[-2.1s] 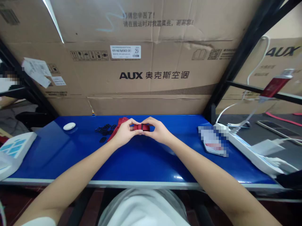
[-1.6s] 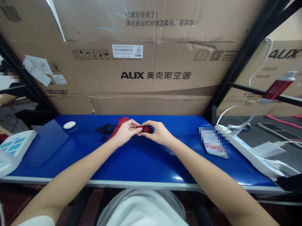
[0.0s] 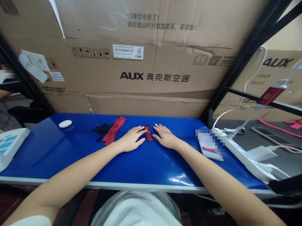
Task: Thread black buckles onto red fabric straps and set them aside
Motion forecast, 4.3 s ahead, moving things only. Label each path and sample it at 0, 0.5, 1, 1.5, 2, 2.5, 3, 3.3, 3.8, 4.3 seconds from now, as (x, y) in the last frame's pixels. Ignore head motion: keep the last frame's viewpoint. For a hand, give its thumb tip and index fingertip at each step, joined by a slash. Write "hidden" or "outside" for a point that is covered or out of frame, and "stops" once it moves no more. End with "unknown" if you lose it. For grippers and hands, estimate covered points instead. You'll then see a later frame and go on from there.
left hand: (145, 139)/(147, 131) (144, 136)/(145, 127) (141, 135)/(138, 127) unknown

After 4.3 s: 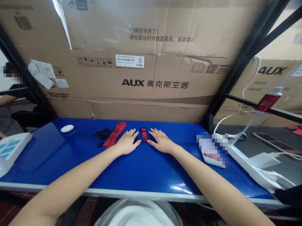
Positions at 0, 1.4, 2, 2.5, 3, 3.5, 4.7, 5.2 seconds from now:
red fabric strap: hidden (120, 125) (145, 129) (147, 142) (149, 141) (149, 137) (149, 132) (146, 141)
left hand: (141, 141)/(139, 132) (117, 132)/(116, 134) (140, 143)/(140, 143) (115, 126)/(109, 126) (116, 129)/(112, 128) (135, 131)/(134, 129) (108, 138)/(103, 136) (123, 128)/(122, 126)
right hand: (148, 141)/(149, 131) (157, 136)/(156, 130) (150, 143)/(142, 135) (144, 148)/(143, 141) (136, 144)/(137, 141) (138, 135)/(138, 138) (145, 125)/(146, 127) (139, 133)/(140, 135)

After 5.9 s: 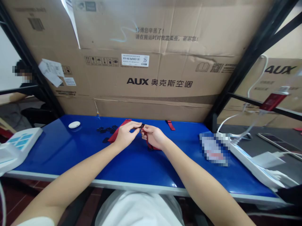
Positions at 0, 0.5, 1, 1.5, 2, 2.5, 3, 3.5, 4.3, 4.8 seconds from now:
red fabric strap: (151, 145) (147, 142) (146, 142) (148, 143) (145, 145) (138, 144) (138, 146) (136, 147) (132, 161) (133, 142)
black plastic loop buckle: hidden hidden hidden (144, 141) (145, 144) (142, 152) (142, 153) (141, 155) (134, 174) (133, 155)
black plastic slider buckle: (142, 126) (142, 128) (142, 132) (142, 131) (143, 125) (143, 128) (144, 128) (142, 126) (142, 144) (137, 125)
left hand: (140, 128)/(143, 126) (140, 131)/(142, 132) (138, 132)/(142, 134) (141, 131)/(142, 129) (144, 130)/(142, 123) (146, 133)/(144, 125) (146, 133)/(145, 126) (144, 131)/(142, 124) (140, 147)/(145, 144) (138, 126)/(138, 125)
right hand: (143, 129)/(145, 130) (144, 128)/(145, 126) (143, 128)/(145, 130) (142, 128)/(145, 128) (145, 125)/(146, 124) (143, 127)/(146, 125) (143, 125)/(147, 122) (143, 127)/(147, 123) (142, 142)/(144, 142) (145, 130)/(147, 131)

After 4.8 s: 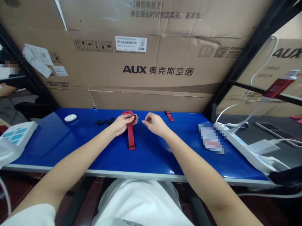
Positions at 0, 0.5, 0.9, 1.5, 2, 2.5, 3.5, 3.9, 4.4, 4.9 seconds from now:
red fabric strap: (131, 134) (129, 129) (134, 123) (143, 120) (141, 126) (140, 125) (142, 125) (141, 124) (143, 119) (143, 116)
black plastic loop buckle: (132, 146) (135, 135) (139, 123) hidden hidden hidden hidden hidden hidden hidden
left hand: (135, 118)/(136, 117) (127, 112)/(125, 113) (134, 116)/(133, 111) (140, 122)/(135, 121) (143, 131)/(144, 121) (142, 129)/(144, 123) (144, 129)/(142, 121) (143, 128)/(142, 120) (140, 122)/(141, 116) (138, 120)/(138, 114)
right hand: (143, 121)/(145, 122) (134, 139)/(138, 136) (141, 121)/(142, 122) (143, 117)/(144, 121) (142, 125)/(145, 127) (143, 126)/(144, 126) (145, 126)/(142, 120) (141, 123)/(140, 119) (139, 125)/(138, 116) (142, 121)/(142, 112)

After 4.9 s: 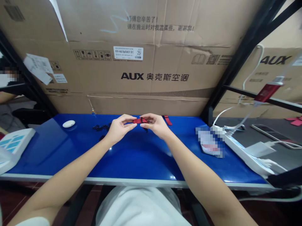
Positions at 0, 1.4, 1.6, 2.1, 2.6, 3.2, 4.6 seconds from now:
red fabric strap: (141, 121) (145, 130) (167, 120) stops
left hand: (137, 125)/(136, 119) (145, 141)/(148, 138) (146, 139)/(148, 132) (143, 136)/(141, 126) unknown
right hand: (141, 126)/(141, 118) (150, 130)/(148, 123) (150, 132)/(150, 125) (146, 135)/(150, 124) unknown

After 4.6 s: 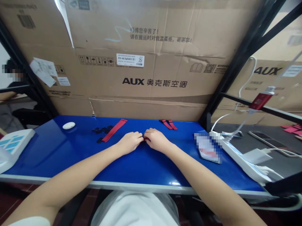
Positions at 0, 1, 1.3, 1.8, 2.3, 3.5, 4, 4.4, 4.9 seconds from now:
red fabric strap: (144, 138) (156, 137) (157, 137) (157, 136) (154, 136) (156, 133) (156, 134) (146, 136) (139, 134)
black plastic loop buckle: hidden hidden hidden (106, 123) (137, 134) hidden hidden hidden hidden
black plastic slider buckle: hidden hidden hidden hidden hidden hidden (100, 131) (138, 133) (139, 136)
left hand: (141, 141)/(142, 143) (115, 127)/(109, 125) (110, 129)/(107, 128) (111, 128)/(108, 124) (138, 133)/(138, 129) (98, 129)/(97, 128) (105, 134)/(101, 131) (139, 133)/(138, 131) (144, 137)/(144, 135)
right hand: (146, 139)/(143, 138) (143, 139)/(141, 136) (143, 138)/(141, 137) (143, 135)/(143, 137) (143, 135)/(143, 137) (147, 130)/(150, 132) (147, 131)/(148, 133) (143, 135)/(144, 136) (142, 133)/(142, 133)

